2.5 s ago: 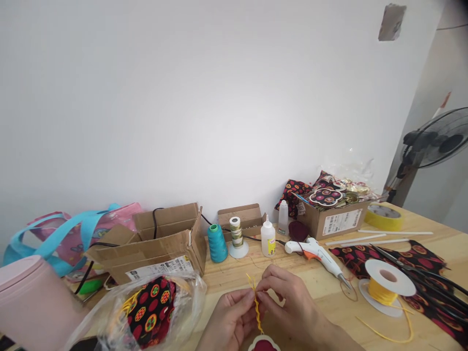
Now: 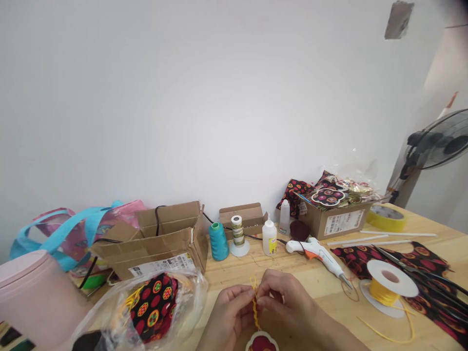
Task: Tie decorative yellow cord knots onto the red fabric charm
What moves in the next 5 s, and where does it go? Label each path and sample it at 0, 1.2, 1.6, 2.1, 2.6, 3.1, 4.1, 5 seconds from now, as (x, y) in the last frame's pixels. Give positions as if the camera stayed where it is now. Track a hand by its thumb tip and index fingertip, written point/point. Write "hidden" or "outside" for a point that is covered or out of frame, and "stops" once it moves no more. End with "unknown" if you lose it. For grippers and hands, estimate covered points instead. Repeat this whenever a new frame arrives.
knotted yellow cord: (255, 297) (259, 301) (262, 295) (260, 296) (261, 294) (261, 293) (259, 286) (258, 287)
left hand: (254, 289)/(255, 295) (262, 296)/(265, 300) (275, 307)/(274, 294) (262, 292)/(271, 301) (261, 289)/(267, 295) (272, 307)/(265, 290) (264, 287)/(268, 309) (263, 288)/(267, 306)
right hand: (264, 301)/(258, 304) (256, 292)/(261, 290) (260, 284)/(267, 278) (260, 286)/(266, 278) (261, 285)/(268, 278) stops

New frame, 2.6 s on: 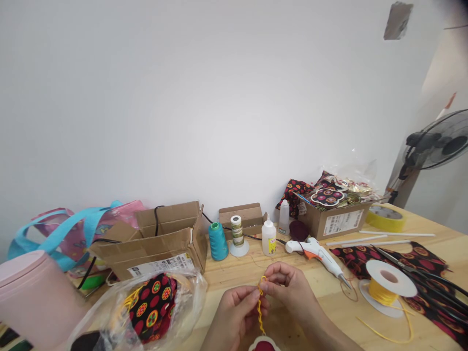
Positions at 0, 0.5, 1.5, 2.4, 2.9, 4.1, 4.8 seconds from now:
red fabric charm with white border: (265, 345) (259, 341) (255, 343) (259, 342) (260, 344) (258, 347) outside
knotted yellow cord: (260, 294) (260, 293) (258, 286) (258, 287) (261, 291) (266, 302) (267, 305)
left hand: (260, 289)/(266, 295) (271, 308)/(264, 290) (264, 287)/(267, 309) (262, 288)/(266, 306) (264, 292)/(268, 303) (266, 304)/(269, 322) (267, 310)/(268, 330)
right hand: (260, 285)/(267, 278) (261, 282)/(268, 277) (261, 284)/(269, 278) (260, 282)/(266, 277) (259, 297)/(251, 290) (270, 297)/(269, 299) (267, 298)/(265, 298)

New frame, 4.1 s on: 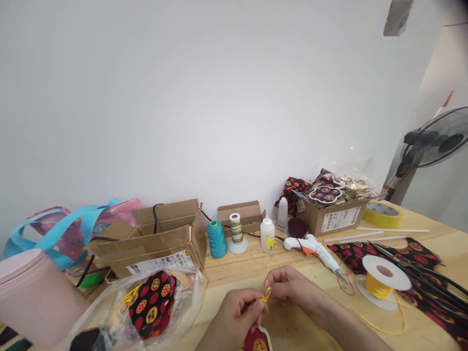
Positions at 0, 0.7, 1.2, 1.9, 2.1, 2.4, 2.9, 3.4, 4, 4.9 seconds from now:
knotted yellow cord: (265, 297) (266, 300) (261, 293) (261, 295) (260, 294) (258, 292) (258, 289) (259, 283) (259, 286) (254, 281)
left hand: (264, 300)/(267, 317) (266, 305)/(266, 324) (263, 293)/(262, 312) (263, 293)/(266, 309) (262, 291)/(263, 310) (261, 292)/(262, 308) (266, 295)/(267, 294) (263, 289)/(265, 295) (261, 290)/(264, 303) (255, 283)/(258, 289)
right hand: (268, 293)/(267, 294) (266, 293)/(264, 293) (262, 300)/(260, 294) (262, 296)/(263, 294) (259, 296)/(262, 295) (258, 296)/(257, 297) (259, 285)/(260, 289) (257, 284)/(262, 289) (258, 290)/(251, 281) (261, 277)/(263, 285)

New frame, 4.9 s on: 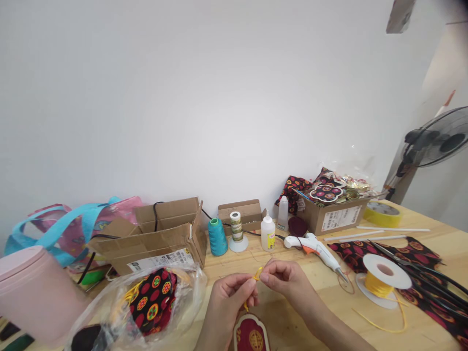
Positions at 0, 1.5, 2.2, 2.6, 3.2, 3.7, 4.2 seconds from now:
right hand: (261, 274)/(264, 283) (259, 281)/(256, 286) (258, 282)/(259, 288) (258, 281)/(260, 288) (257, 282)/(261, 289) (258, 285)/(260, 291) (260, 275)/(264, 283)

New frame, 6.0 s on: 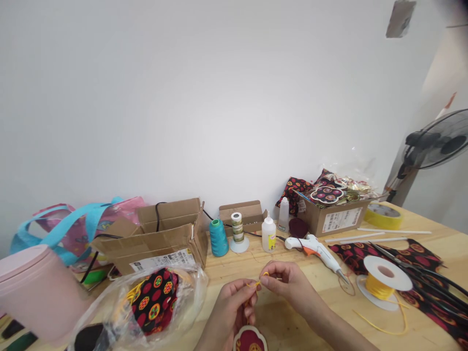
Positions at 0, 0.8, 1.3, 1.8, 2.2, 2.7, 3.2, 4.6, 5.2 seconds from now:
knotted yellow cord: (259, 285) (262, 288) (257, 283) (254, 282) (257, 282) (257, 281) (253, 282) (248, 285) (257, 286)
left hand: (257, 283)/(258, 288) (261, 286)/(263, 294) (256, 283)/(258, 284) (254, 281)/(255, 277) (259, 284)/(258, 272) (260, 285)/(257, 271) (256, 279)/(258, 278) (249, 279)/(249, 278) (255, 278)/(256, 282)
right hand: (260, 278)/(261, 282) (274, 261)/(272, 256) (277, 254)/(273, 249) (276, 255)/(274, 250) (263, 280)/(260, 283) (262, 284)/(257, 286) (260, 285)/(253, 290) (262, 275)/(258, 268) (258, 280)/(253, 283)

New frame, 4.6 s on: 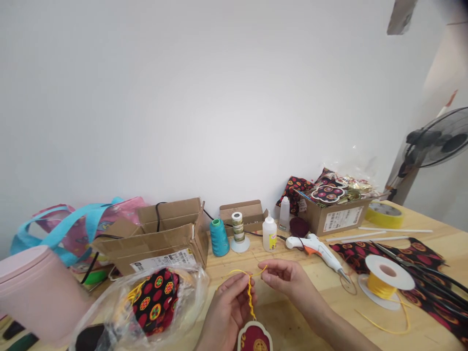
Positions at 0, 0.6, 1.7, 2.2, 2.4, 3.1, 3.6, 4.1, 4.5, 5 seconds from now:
red fabric charm with white border: (255, 338) (260, 338) (261, 335) (262, 334) (262, 333) (261, 332) (263, 331) (251, 331) (248, 335) (250, 339)
knotted yellow cord: (249, 285) (258, 286) (258, 284) (259, 285) (258, 284) (258, 284) (261, 280) (258, 277) (257, 279) (260, 284)
left hand: (249, 278)/(249, 278) (256, 278)/(257, 281) (253, 281)/(257, 284) (256, 279)/(258, 288) (255, 277)/(257, 289) (257, 277)/(260, 290) (260, 283)/(260, 282) (259, 279)/(261, 278) (257, 279)/(261, 284) (259, 287)/(263, 299)
right hand: (263, 274)/(259, 268) (259, 279)/(254, 282) (261, 279)/(256, 285) (261, 279)/(258, 285) (261, 278)/(258, 285) (260, 285)/(258, 290) (262, 282)/(260, 285) (262, 275)/(261, 280) (267, 277)/(261, 281) (267, 283)/(263, 288)

